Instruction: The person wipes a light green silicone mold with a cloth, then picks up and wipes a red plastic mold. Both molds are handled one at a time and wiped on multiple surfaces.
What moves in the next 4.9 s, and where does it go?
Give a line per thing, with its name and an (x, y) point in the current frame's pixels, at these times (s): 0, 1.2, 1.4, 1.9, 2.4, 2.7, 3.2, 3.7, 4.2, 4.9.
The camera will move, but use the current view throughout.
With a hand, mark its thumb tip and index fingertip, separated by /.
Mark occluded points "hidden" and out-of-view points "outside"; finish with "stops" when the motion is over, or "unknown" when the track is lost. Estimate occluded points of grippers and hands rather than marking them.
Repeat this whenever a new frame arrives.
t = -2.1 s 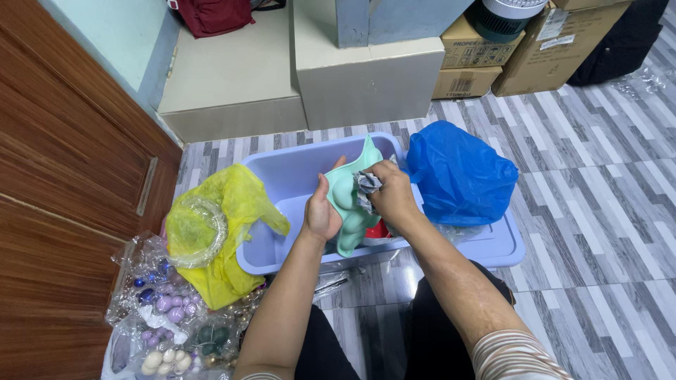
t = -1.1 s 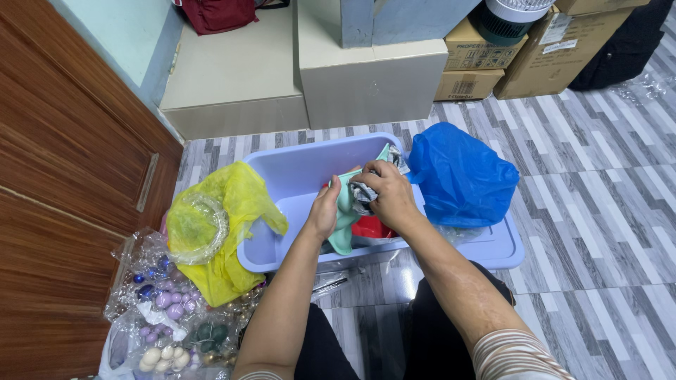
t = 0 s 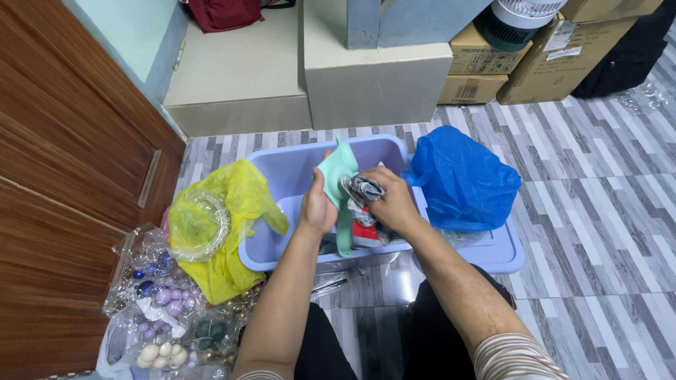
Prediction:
light green silicone donut mold: (340, 188) (342, 184) (342, 187) (359, 201) (348, 195) (359, 197) (351, 195) (350, 230) (362, 231) (365, 226)
gray and white checked cloth: (362, 193) (358, 201) (364, 198) (382, 178) (382, 187) (407, 183) (409, 195) (390, 203) (368, 176) (373, 182)
left hand: (314, 166)/(334, 150) (304, 166)/(327, 147) (303, 165)/(327, 147) (329, 169)/(359, 158) (306, 166)/(336, 150) (313, 169)/(345, 156) (281, 171)/(331, 158) (351, 200)/(360, 206) (345, 177)/(375, 179) (350, 180)/(382, 187)
right hand: (367, 195)/(356, 181) (371, 205)/(351, 189) (374, 202)/(360, 187) (379, 175)/(383, 161) (385, 187)/(383, 174) (411, 146)/(398, 145) (391, 163)/(384, 162) (367, 183)/(362, 184) (357, 189)/(364, 157) (371, 184)/(365, 168)

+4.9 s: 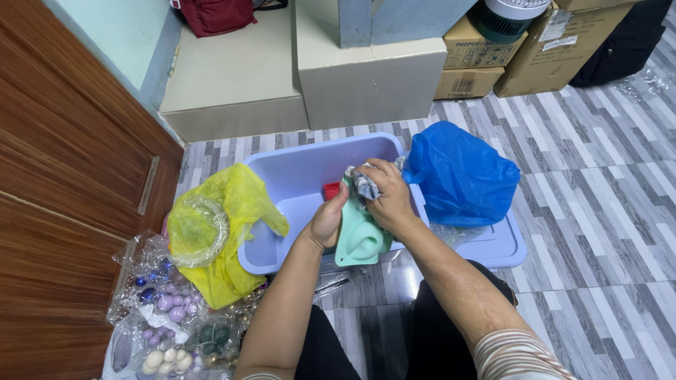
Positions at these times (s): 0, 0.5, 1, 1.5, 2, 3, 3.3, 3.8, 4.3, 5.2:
light green silicone donut mold: (359, 228) (365, 222) (358, 233) (367, 224) (358, 213) (345, 213) (352, 226) (340, 215) (370, 231) (360, 201)
gray and white checked cloth: (365, 184) (387, 183) (357, 186) (379, 174) (404, 179) (391, 202) (373, 189) (365, 188) (351, 189) (402, 181)
left hand: (343, 182)/(375, 188) (349, 185)/(378, 187) (343, 182)/(370, 185) (353, 188)/(379, 191) (327, 180)/(362, 180) (293, 179)/(345, 175) (297, 176)/(343, 202) (327, 178)/(342, 177) (353, 191)/(363, 188) (352, 193)/(366, 188)
right hand: (364, 186)/(357, 170) (386, 162)/(380, 155) (354, 194)/(346, 172) (379, 170)/(372, 154) (410, 151)/(409, 145) (367, 188)/(362, 176) (372, 209)/(358, 196) (372, 206)/(349, 194) (354, 199)/(341, 177) (415, 146)/(408, 154)

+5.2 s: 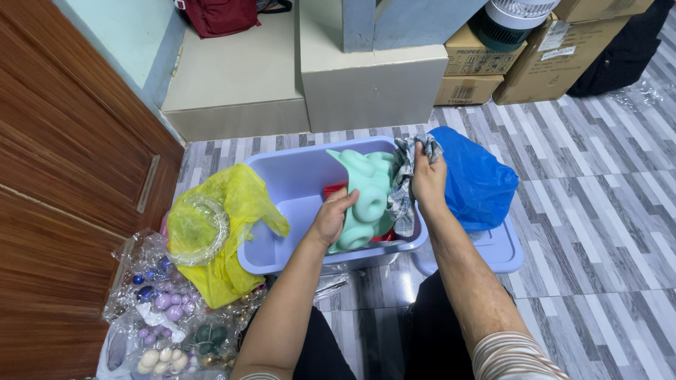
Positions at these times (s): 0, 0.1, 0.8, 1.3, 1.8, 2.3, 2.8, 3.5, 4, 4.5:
light green silicone donut mold: (363, 198) (361, 197) (349, 196) (362, 238) (366, 234) (364, 199) (352, 211) (353, 206) (361, 210) (362, 204)
gray and white checked cloth: (406, 179) (404, 180) (378, 186) (363, 188) (375, 194) (403, 181) (370, 185) (381, 195) (382, 176) (405, 187)
left hand: (355, 190)/(369, 186) (357, 195)/(369, 188) (345, 185)/(353, 178) (366, 208)/(374, 201) (369, 213)/(379, 199) (355, 190)/(363, 182) (341, 182)/(355, 173) (339, 181)/(354, 174) (347, 184)/(362, 175) (331, 179)/(346, 165)
right hand: (419, 145)/(412, 153) (416, 145)/(409, 154) (385, 175)/(376, 157) (363, 182)/(354, 168) (378, 164)/(376, 171) (424, 144)/(414, 154) (364, 189)/(356, 155) (387, 179)/(375, 162) (383, 173)/(376, 151) (403, 151)/(385, 155)

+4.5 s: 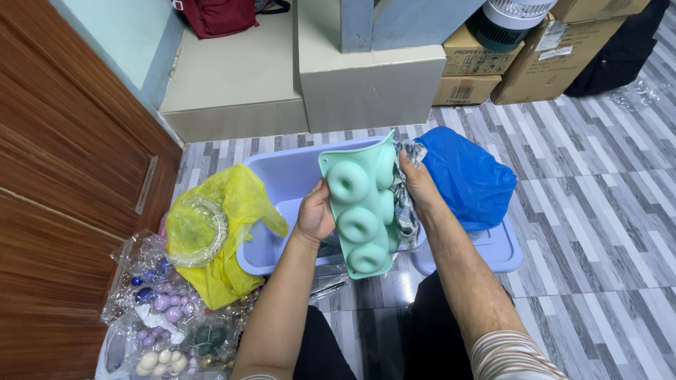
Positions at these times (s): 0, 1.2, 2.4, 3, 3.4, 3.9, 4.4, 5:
gray and white checked cloth: (405, 188) (391, 183) (389, 182) (382, 175) (397, 176) (376, 184) (377, 187) (388, 180)
left hand: (330, 179)/(345, 165) (348, 183)/(365, 184) (329, 175)/(355, 174) (342, 182)/(366, 183) (334, 176)/(359, 173) (346, 184)/(363, 189) (339, 179)/(361, 181) (331, 176)/(356, 176)
right hand: (402, 152)/(385, 155) (401, 148)/(395, 147) (398, 165)/(392, 159) (376, 168)/(370, 159) (395, 163)/(392, 151) (375, 192)/(374, 172) (377, 189)/(367, 170) (392, 170)/(388, 150)

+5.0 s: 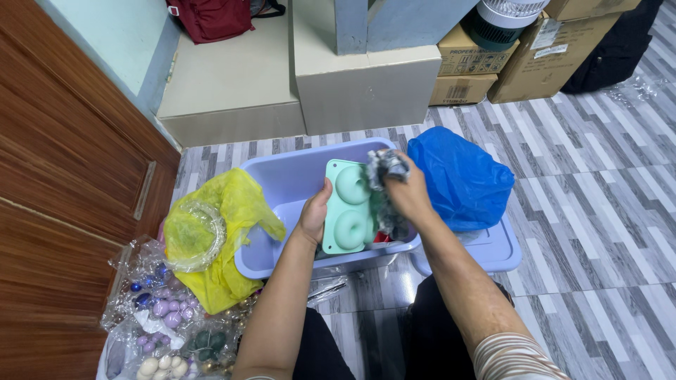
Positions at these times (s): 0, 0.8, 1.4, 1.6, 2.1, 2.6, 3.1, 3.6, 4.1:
light green silicone donut mold: (350, 207) (349, 207) (349, 207) (349, 206) (371, 236) (368, 217) (340, 192) (376, 215) (362, 223)
gray and white checked cloth: (383, 183) (393, 181) (369, 178) (381, 177) (362, 190) (392, 175) (377, 186) (391, 173) (401, 159)
left hand: (327, 180)/(352, 179) (317, 175)/(349, 174) (317, 176)/(346, 173) (323, 176)/(348, 175) (363, 206)/(373, 201) (361, 196)/(375, 195) (378, 216)/(358, 174) (349, 195)/(348, 182) (342, 194)/(349, 198)
right hand: (388, 173)/(383, 153) (398, 166)/(389, 154) (369, 195)/(360, 160) (379, 170)/(379, 154) (354, 198)/(344, 171) (393, 162)/(386, 153) (357, 193)/(356, 165) (372, 187)/(368, 184) (399, 149)/(387, 150)

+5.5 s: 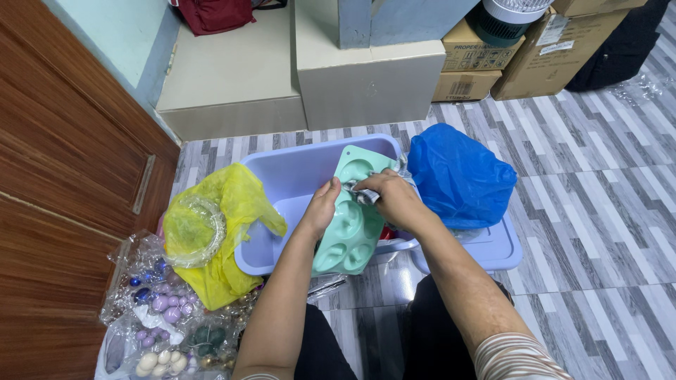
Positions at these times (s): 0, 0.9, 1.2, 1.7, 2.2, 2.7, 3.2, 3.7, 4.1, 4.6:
gray and white checked cloth: (365, 194) (373, 188) (380, 192) (398, 189) (387, 193) (368, 182) (365, 191) (360, 182) (363, 196) (375, 173)
left hand: (336, 178)/(348, 175) (348, 184)/(358, 182) (335, 177)/(348, 172) (339, 184)/(358, 189) (349, 193)/(352, 187) (334, 176)/(348, 180) (334, 176)/(348, 178) (333, 173)/(349, 174) (337, 171)/(351, 172) (335, 171)/(354, 170)
right hand: (381, 200)/(356, 188) (374, 174)/(369, 165) (389, 163)/(379, 160) (395, 169)/(395, 158) (383, 177)/(383, 167) (370, 187)/(370, 176) (363, 181)/(362, 178) (360, 188)/(361, 175) (356, 191)/(353, 189) (387, 166)/(382, 153)

